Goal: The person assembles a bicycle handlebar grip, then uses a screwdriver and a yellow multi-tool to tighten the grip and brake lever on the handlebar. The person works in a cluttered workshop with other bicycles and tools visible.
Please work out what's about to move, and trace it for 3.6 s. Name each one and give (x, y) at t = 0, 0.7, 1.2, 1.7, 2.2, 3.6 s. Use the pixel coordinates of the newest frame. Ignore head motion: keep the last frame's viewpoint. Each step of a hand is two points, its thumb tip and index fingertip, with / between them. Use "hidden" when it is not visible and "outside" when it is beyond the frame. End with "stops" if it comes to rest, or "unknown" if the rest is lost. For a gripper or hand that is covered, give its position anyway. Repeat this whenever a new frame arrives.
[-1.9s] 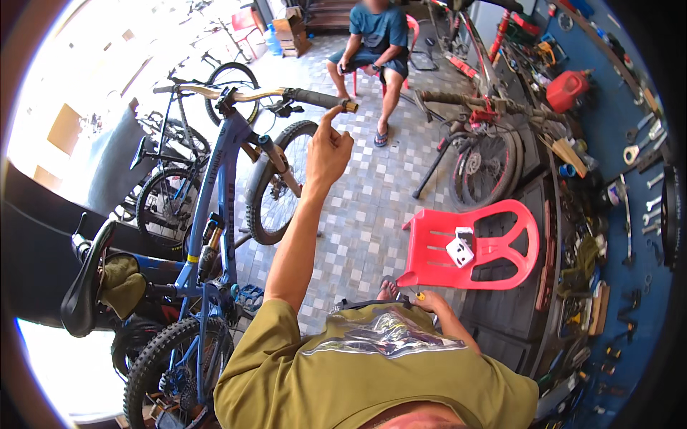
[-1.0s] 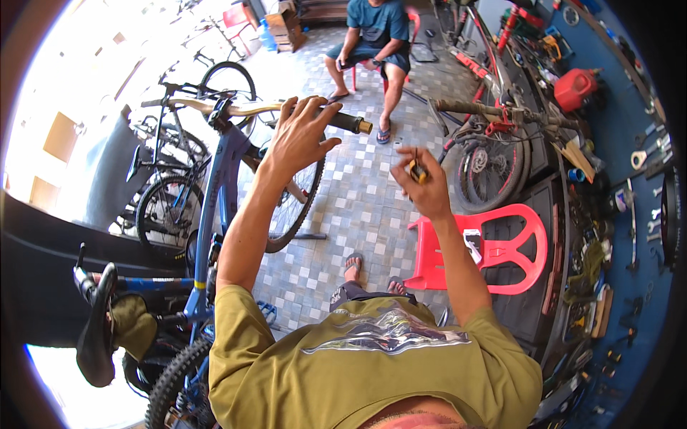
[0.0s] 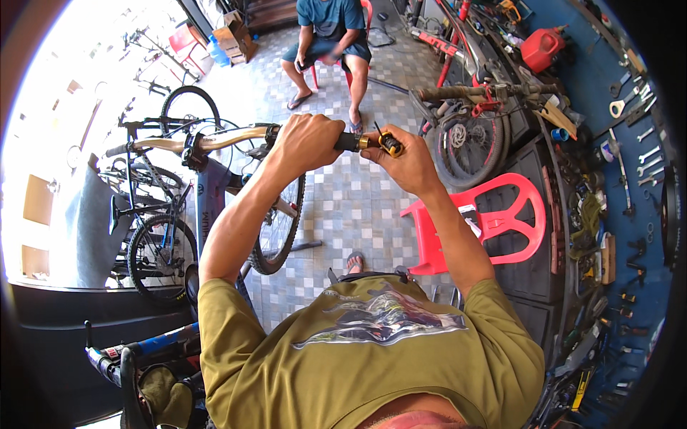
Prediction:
yellow and black multi-tool: (391, 145) (394, 151) (393, 146) (390, 147) (394, 148) (385, 212)
blue mountain bike with gold handlebar: (211, 204) (216, 206) (217, 221) (216, 220) (216, 215) (215, 196)
right hand: (362, 153)/(370, 142) (366, 156)/(368, 132) (369, 151)/(371, 131) (364, 152)/(370, 133) (367, 154)/(371, 134) (370, 167)/(368, 192)

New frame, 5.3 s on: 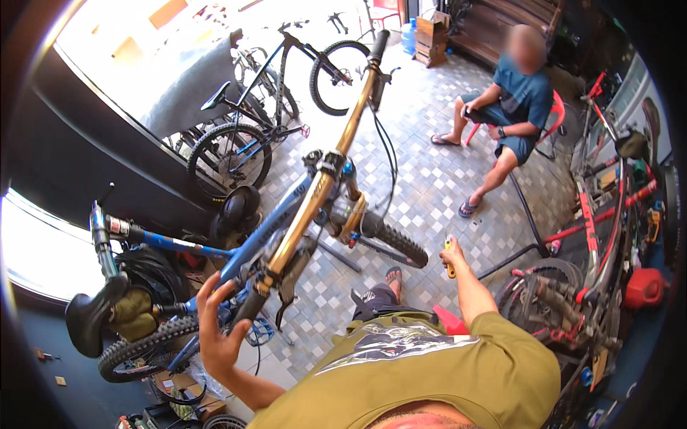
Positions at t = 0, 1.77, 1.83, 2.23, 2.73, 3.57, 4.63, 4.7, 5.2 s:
yellow and black multi-tool: (450, 261) (426, 126) (422, 120) (425, 84) (410, 55) (357, 16) (283, 30) (280, 32) (246, 22)
blue mountain bike with gold handlebar: (274, 220) (242, 319) stops
gray rubber mat: (188, 91) (188, 91) (188, 91) (188, 91) (188, 91) (188, 91) (188, 91) (188, 91) (205, 53)
left hand: (253, 326)/(229, 290) (407, 145)/(410, 166) (399, 134)/(406, 154) (328, 71)/(329, 80) (381, 58)/(376, 64) (342, 20)/(341, 25) (242, 36)/(240, 51) (240, 39)/(238, 54) (223, 34)/(221, 39)
right hand: (441, 253)/(446, 241) (430, 129)/(428, 132) (428, 121)/(426, 125) (420, 87)/(421, 88) (409, 56)/(410, 58) (357, 17)/(358, 18) (283, 30)/(282, 32) (281, 31)/(281, 34) (246, 23)/(244, 25)

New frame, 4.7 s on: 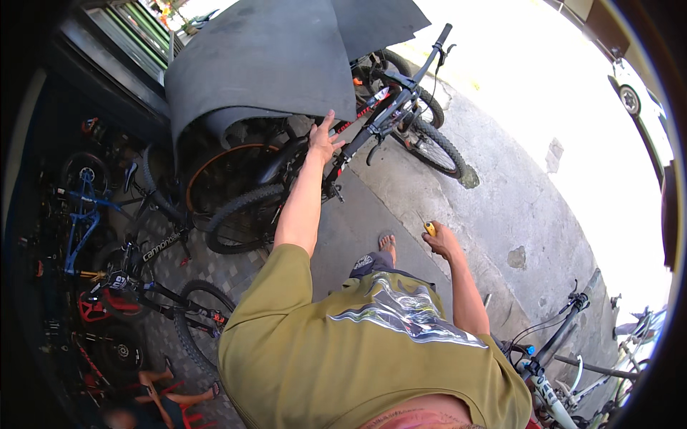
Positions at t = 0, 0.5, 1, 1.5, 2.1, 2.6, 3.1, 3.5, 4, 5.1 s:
yellow and black multi-tool: (430, 230) (457, 105) (486, 61) (497, 79) (477, 76) (477, 74) (482, 79) (483, 80) (481, 77) (481, 55)
gray rubber mat: (258, 66) (265, 59) (341, 38) stops
dark gray rubber mat: (378, 24) (378, 24) (375, 18) outside outside outside outside outside outside (361, 14)
left hand: (335, 114)/(318, 125) (303, 60)/(310, 62) (396, 51)/(396, 32) (368, 18)/(367, 1) outside outside outside outside outside (316, 7)/outside
right hand: (425, 236)/(430, 230) (445, 104)/(443, 102) (477, 57)/(474, 57) (489, 75)/(487, 76) (471, 73)/(470, 74) (472, 73)/(471, 74) (476, 77)/(475, 77) (478, 78)/(476, 79) (476, 75)/(475, 76) (473, 57)/(468, 55)

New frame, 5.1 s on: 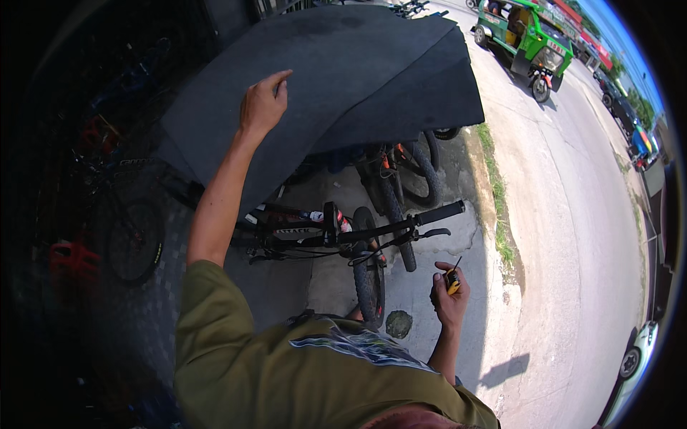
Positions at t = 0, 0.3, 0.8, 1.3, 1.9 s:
yellow and black multi-tool: (451, 282) (330, 275) (168, 318) (124, 301) (82, 278)
left hand: (285, 85)/(287, 68) (118, 210)/(104, 192) (153, 358)/(163, 352) (121, 313)/(115, 310) (111, 314)/(114, 314)
right hand: (436, 276)/(436, 268) (311, 276)/(309, 268) (166, 326)/(165, 319) (118, 297)/(118, 300) (79, 277)/(78, 277)

